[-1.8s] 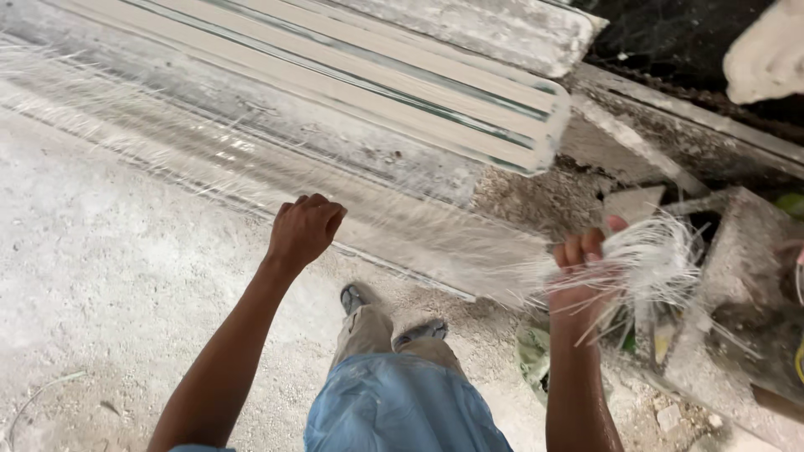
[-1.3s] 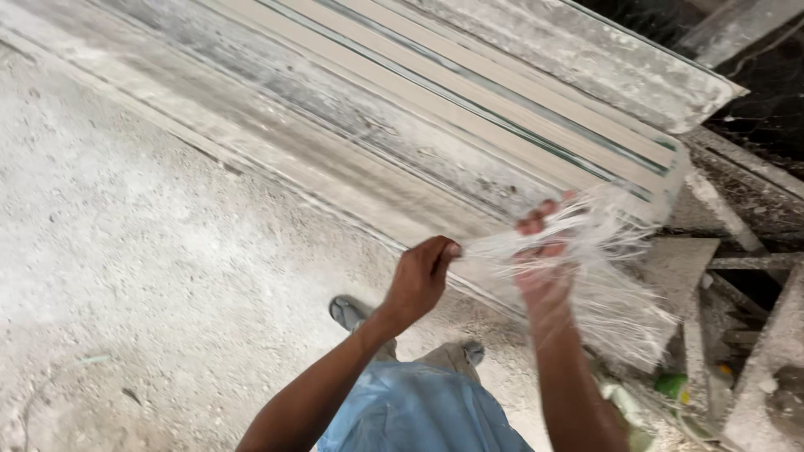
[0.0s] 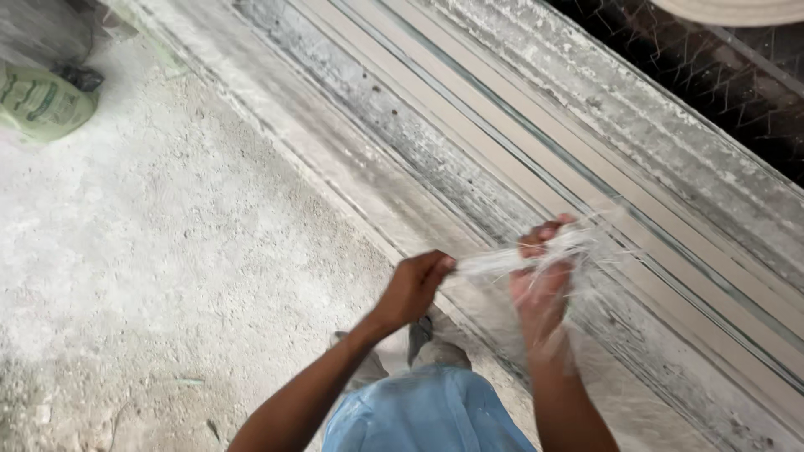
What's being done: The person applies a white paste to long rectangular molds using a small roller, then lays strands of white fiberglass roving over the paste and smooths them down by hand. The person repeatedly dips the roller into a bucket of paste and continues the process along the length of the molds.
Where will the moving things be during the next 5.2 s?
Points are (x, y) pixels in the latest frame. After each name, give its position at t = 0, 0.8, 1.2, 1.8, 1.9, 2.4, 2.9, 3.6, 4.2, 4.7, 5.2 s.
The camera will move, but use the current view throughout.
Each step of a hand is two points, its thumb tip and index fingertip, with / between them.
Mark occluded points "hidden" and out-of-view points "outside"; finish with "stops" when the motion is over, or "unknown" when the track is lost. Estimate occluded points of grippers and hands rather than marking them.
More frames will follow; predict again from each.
bundle of white fiberglass strands: (553, 254) (416, 156) (397, 108) (364, 54) (334, 31) (360, 23) outside outside outside hidden hidden
left hand: (452, 258)/(450, 261) (301, 105)/(303, 89) (260, 78)/(266, 93) (231, 42)/(235, 36) (218, 24)/(222, 5) (197, 11)/(194, 14) outside outside outside outside outside
right hand: (569, 226)/(564, 220) (423, 146)/(435, 128) (473, 107)/(473, 90) (381, 32)/(372, 26) (345, 14)/(336, 6) (376, 3)/outside outside outside outside outside outside

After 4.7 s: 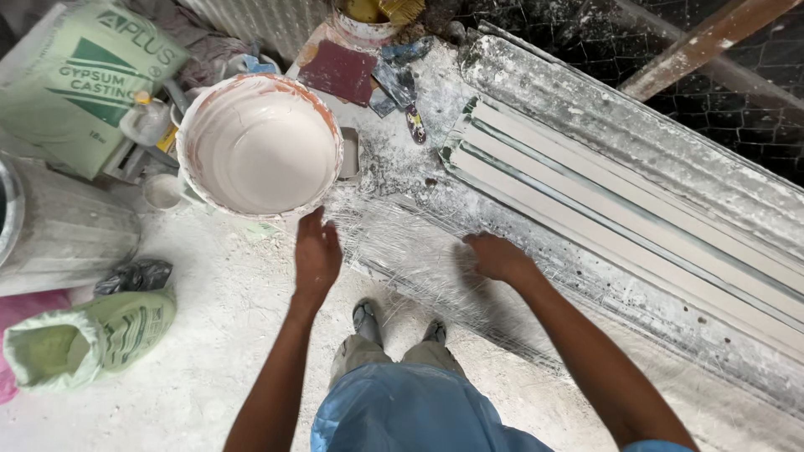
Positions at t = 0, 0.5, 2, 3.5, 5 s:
small plastic plaster scoop: (349, 153) (351, 154) (276, 168) (388, 212) (491, 265)
left hand: (328, 226)/(322, 210) (315, 187)/(310, 175) (266, 181)/(264, 151) (362, 216)/(362, 194) (478, 252)/(482, 241)
right hand: (482, 268)/(465, 242) (469, 267)/(470, 251) (465, 278)/(460, 267) (578, 383)/(567, 368) outside

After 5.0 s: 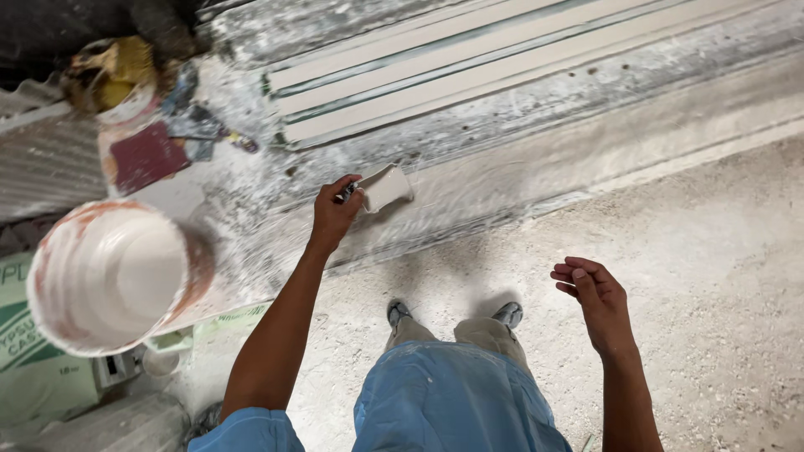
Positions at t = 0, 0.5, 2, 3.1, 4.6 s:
small plastic plaster scoop: (383, 190) (548, 133) outside outside outside
left hand: (362, 191)/(360, 179) (531, 130)/(526, 118) outside outside outside
right hand: (580, 271)/(566, 260) (775, 243)/(753, 235) outside outside outside

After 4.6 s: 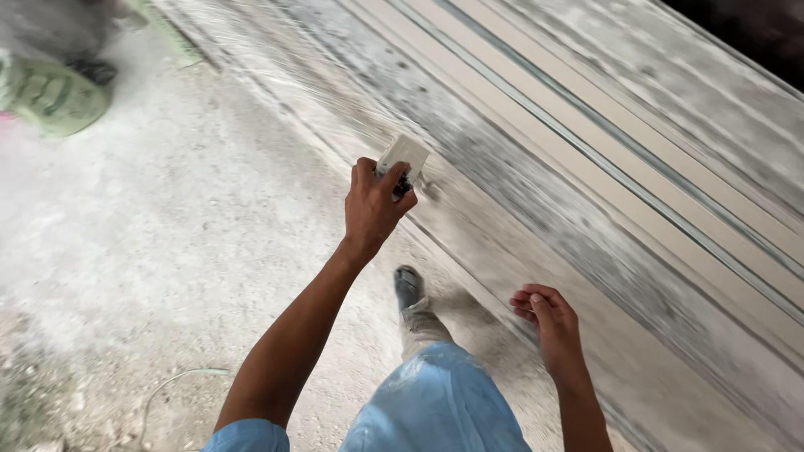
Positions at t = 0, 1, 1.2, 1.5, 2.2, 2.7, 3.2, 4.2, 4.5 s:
small plastic plaster scoop: (402, 161) outside outside outside outside outside outside outside outside
left hand: (410, 195)/(403, 167) outside outside outside outside outside outside outside outside
right hand: (537, 296)/(525, 289) (232, 20)/(231, 22) outside outside outside outside (107, 19)/(120, 17) (106, 44)/(118, 42) (108, 65)/(122, 62)

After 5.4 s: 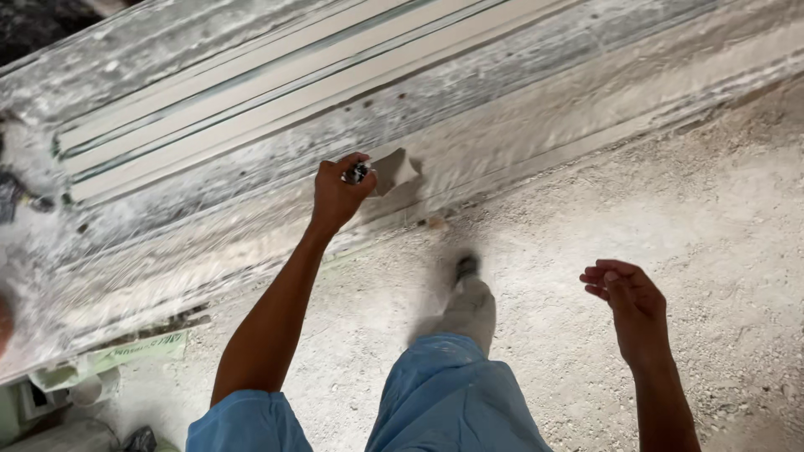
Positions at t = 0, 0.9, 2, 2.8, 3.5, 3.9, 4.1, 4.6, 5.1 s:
small plastic plaster scoop: (389, 171) outside outside outside outside outside (796, 8) (570, 95) (312, 184)
left hand: (375, 175)/(366, 160) (762, 25)/(751, 0) outside outside outside outside (800, 29)/(783, 19) (575, 112)/(563, 98) (339, 199)/(314, 186)
right hand: (611, 275)/(599, 264) outside outside outside outside outside outside (656, 65)/(633, 68) (410, 146)/(398, 149)

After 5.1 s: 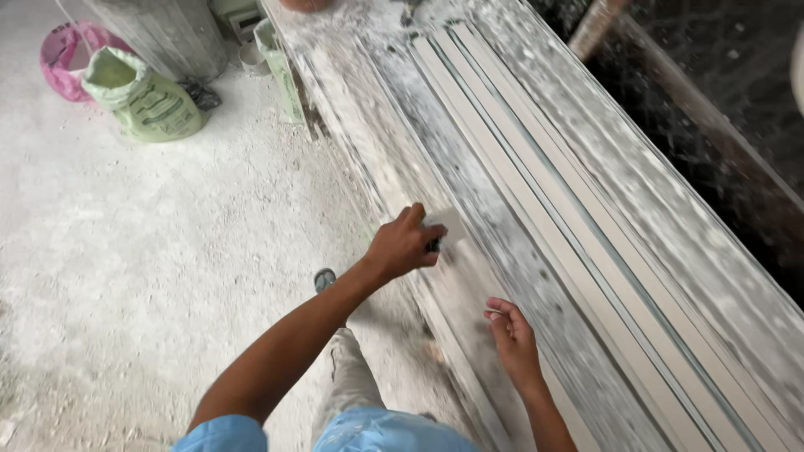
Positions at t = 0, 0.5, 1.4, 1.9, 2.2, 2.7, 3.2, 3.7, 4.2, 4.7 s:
small plastic plaster scoop: (443, 229) outside outside outside outside outside hidden hidden hidden hidden
left hand: (433, 253)/(442, 230) (341, 8)/(331, 17) (279, 59)/(274, 58) (296, 67)/(287, 60) (298, 71)/(288, 63) (310, 101)/(297, 86) (365, 241)/(344, 213) (424, 420)/(394, 379) outside outside
right hand: (496, 315)/(490, 303) (394, 140)/(398, 136) (335, 69)/(349, 54) (334, 65)/(347, 48) (336, 68)/(348, 50) (363, 123)/(373, 102) (429, 235)/(437, 206) (521, 398)/(521, 354) outside outside

